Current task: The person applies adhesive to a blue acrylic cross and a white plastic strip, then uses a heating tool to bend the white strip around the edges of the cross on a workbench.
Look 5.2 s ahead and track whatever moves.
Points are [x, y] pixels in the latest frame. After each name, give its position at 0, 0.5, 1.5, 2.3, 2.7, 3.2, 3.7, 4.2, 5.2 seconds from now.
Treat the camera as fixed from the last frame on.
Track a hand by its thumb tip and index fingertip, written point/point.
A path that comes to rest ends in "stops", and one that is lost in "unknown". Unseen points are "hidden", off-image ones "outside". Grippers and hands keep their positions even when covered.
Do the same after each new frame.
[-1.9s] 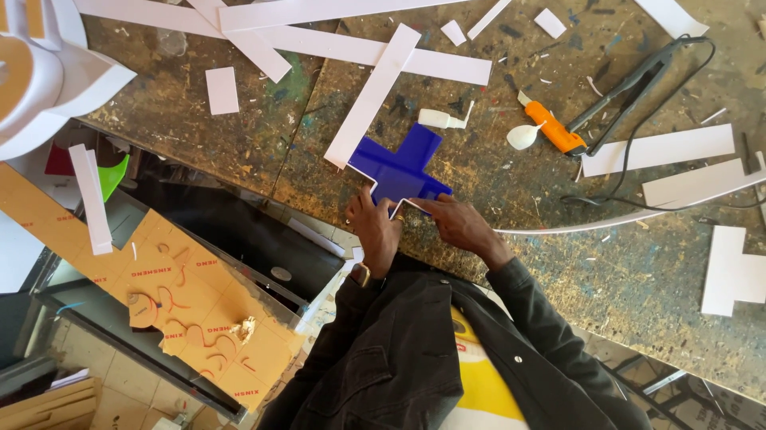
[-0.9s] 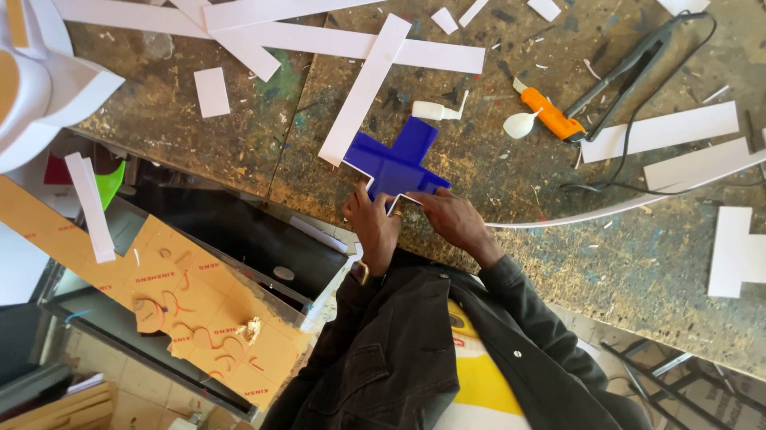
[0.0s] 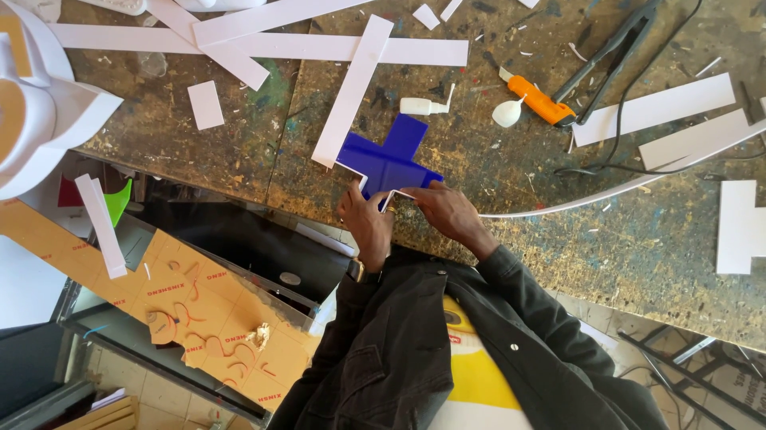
long white plastic strip: [574, 204] [575, 208] [567, 214] [554, 215] [557, 214] [552, 211] [550, 210] [548, 208] [548, 183]
round white glue bottle: [507, 113] [507, 113] [507, 113] [507, 113] [507, 113] [507, 113] [507, 113] [507, 113] [434, 170]
left hand: [393, 200]/[387, 202] [394, 202]/[388, 202] [395, 198]/[386, 201] [393, 196]/[383, 201] [402, 216]/[391, 214] [414, 200]/[418, 204] [411, 202]/[418, 202] [415, 200]/[412, 198] [422, 193]/[417, 194]
right hand: [417, 204]/[402, 192] [413, 202]/[398, 192] [414, 208]/[413, 200] [417, 207]/[430, 212] [417, 209]/[430, 210] [425, 214]/[432, 210] [435, 214]/[437, 218] [420, 217]/[429, 216] [421, 172]/[436, 171]

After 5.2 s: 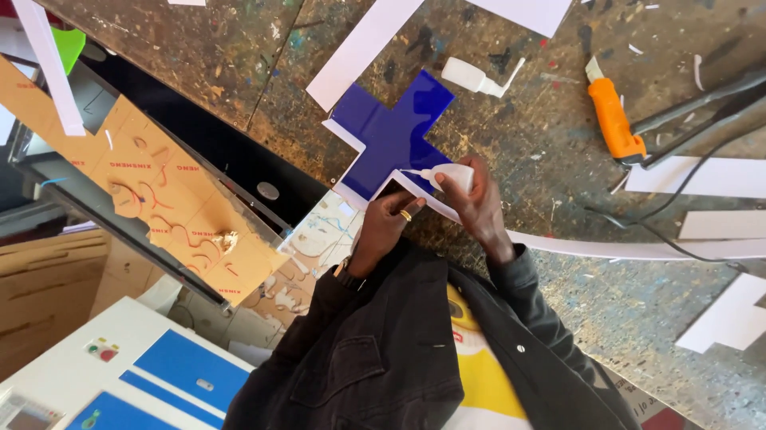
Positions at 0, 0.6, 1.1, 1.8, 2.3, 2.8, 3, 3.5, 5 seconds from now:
round white glue bottle: [451, 177] [444, 177] [449, 181] [448, 187] [468, 178] [563, 136] stops
white spray bottle with long nozzle: [468, 76] [468, 76] [468, 76] [468, 76] [468, 76] [468, 76] [468, 76] [476, 120] [490, 159]
right hand: [436, 176]/[454, 175] [433, 173]/[447, 175] [433, 178]/[449, 177] [429, 186]/[446, 181] [459, 178]/[469, 172] [571, 172]/[599, 171] [493, 135]/[506, 128] [464, 121]/[474, 105] [490, 150]/[485, 178]

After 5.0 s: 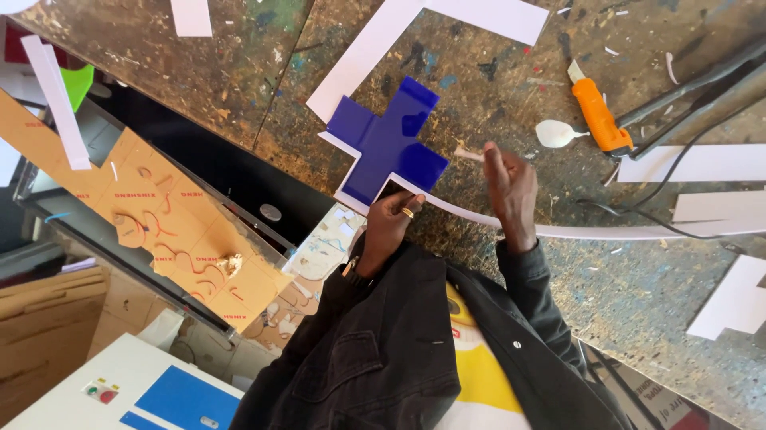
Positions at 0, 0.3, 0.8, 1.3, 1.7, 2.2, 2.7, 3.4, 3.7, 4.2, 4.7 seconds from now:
blue acrylic cross: [388, 143] [385, 143] [377, 142] [367, 147] [364, 146] [364, 145] [362, 144] [369, 141] [365, 141] [368, 139] [373, 138]
long white plastic strip: [565, 232] [565, 233] [554, 223] [543, 233] [534, 231] [533, 229] [535, 229] [553, 222] [559, 221] [567, 216] [539, 203]
round white glue bottle: [554, 133] [554, 133] [554, 133] [554, 133] [554, 133] [554, 133] [554, 133] [554, 133] [554, 133] [517, 147] [464, 166]
white spray bottle with long nozzle: [488, 159] [513, 143] stops
left hand: [427, 197]/[420, 192] [419, 198]/[414, 189] [355, 212]/[326, 180] [380, 214]/[336, 171] [373, 216]/[335, 172] [371, 216]/[335, 170] [378, 214]/[330, 172] [412, 206]/[417, 184] stops
right hand: [488, 148]/[485, 176] [453, 196]/[472, 169] [426, 197]/[431, 187] [416, 191]/[425, 192] [417, 187]/[422, 189] [418, 184]/[422, 186] [420, 183]/[429, 186] [424, 188]/[432, 184] [501, 169]/[524, 164] [495, 159]/[510, 149] [443, 165]/[453, 156]

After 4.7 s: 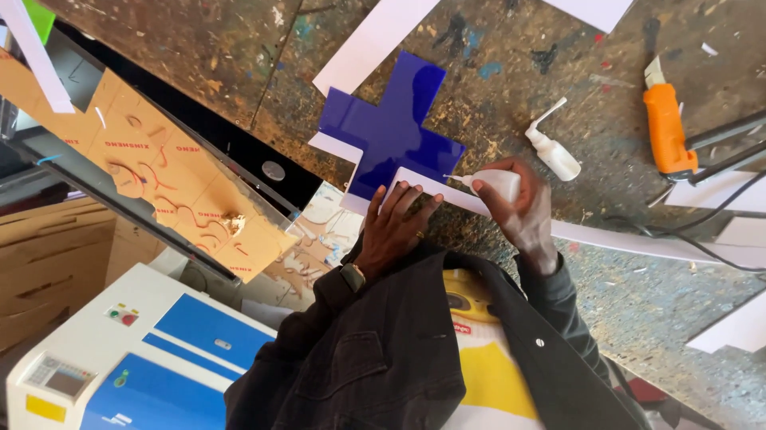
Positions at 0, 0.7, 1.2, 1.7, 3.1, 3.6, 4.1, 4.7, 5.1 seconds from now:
blue acrylic cross: [391, 131] [391, 128] [390, 128] [392, 132] [397, 157] [387, 161] [382, 149] [366, 145] [346, 172]
long white plastic strip: [574, 234] [574, 229] [573, 228] [590, 241] [641, 285] [606, 275] [636, 260] [653, 252] [636, 242]
round white glue bottle: [496, 184] [485, 183] [465, 177] [548, 170] [625, 206] stops
black corded heating iron: [730, 143] [730, 143] [730, 143] [730, 143] outside outside outside stops
left hand: [424, 213]/[441, 196] [425, 210]/[443, 195] [424, 209]/[443, 195] [422, 208]/[445, 193] [415, 221]/[427, 195] [426, 213]/[420, 205] [413, 185]/[434, 160] [405, 179]/[431, 149] [372, 210]/[418, 147]
right hand: [471, 183]/[483, 169] [462, 183]/[473, 170] [441, 178]/[454, 163] [535, 174]/[558, 156] outside outside outside [571, 269]/[574, 260] [581, 277]/[581, 262]

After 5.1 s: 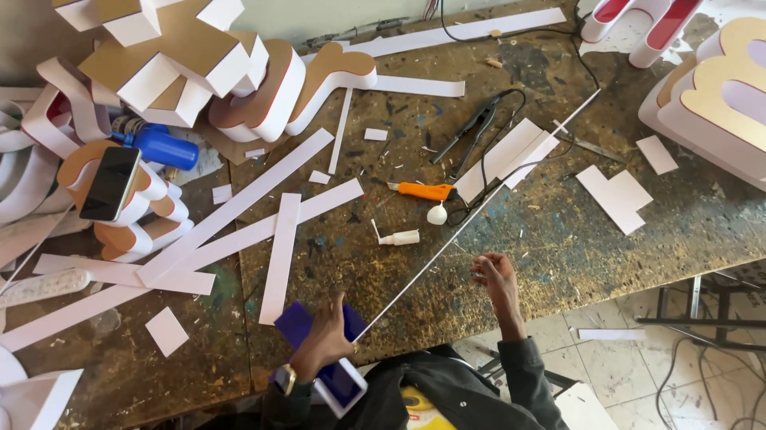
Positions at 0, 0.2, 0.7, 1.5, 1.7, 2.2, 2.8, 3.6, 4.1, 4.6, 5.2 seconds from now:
blue acrylic cross: [317, 340] [288, 359] [230, 416] [353, 318] [363, 334] [368, 346] [378, 352] [448, 307] [514, 253] [519, 258] [516, 265]
long white plastic strip: [472, 220] [459, 238] [436, 287] [401, 167] [370, 164] [278, 218] [276, 286] [233, 293] [310, 269] [333, 297] [288, 302]
left hand: [353, 350]/[341, 292] [328, 374]/[329, 318] outside/[291, 365] [398, 301]/[363, 261] [404, 301]/[362, 273] [381, 312]/[348, 294] [362, 313]/[354, 315] [414, 285]/[401, 318] [474, 289]/[461, 275] [460, 262]/[458, 256] [464, 264]/[463, 266]
right hand: [482, 257]/[480, 255] [497, 242]/[487, 243] [464, 238]/[462, 236] [416, 56]/[413, 57] [367, 59]/[361, 67] [172, 137]/[181, 142] [183, 323]/[157, 288] [473, 286]/[469, 285] [534, 229]/[527, 226] [536, 236]/[527, 233] [459, 123]/[476, 123]

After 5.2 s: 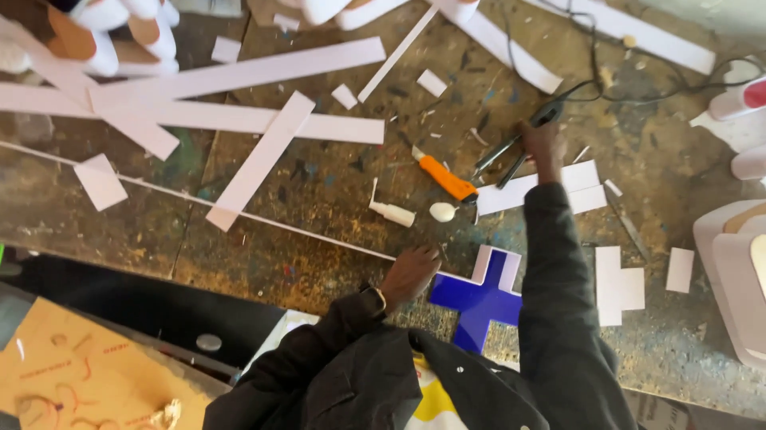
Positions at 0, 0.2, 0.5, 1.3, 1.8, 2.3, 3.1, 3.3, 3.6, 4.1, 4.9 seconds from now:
blue acrylic cross: [481, 302] [479, 298] [478, 300] [472, 282] [471, 278] stops
long white plastic strip: [239, 214] [246, 221] [262, 235] [267, 236] [272, 232] [270, 230] [267, 227] [265, 228] [266, 229] [264, 228] [272, 223]
black corded heating iron: [521, 141] [551, 138] [569, 252] [484, 302] [473, 286] [472, 283] [471, 280] stops
right hand: [522, 121]/[536, 130] [558, 122]/[549, 137] [551, 264]/[566, 239] [489, 315]/[484, 295] [474, 295]/[475, 278] [473, 292]/[473, 275] [469, 283]/[470, 267] stops

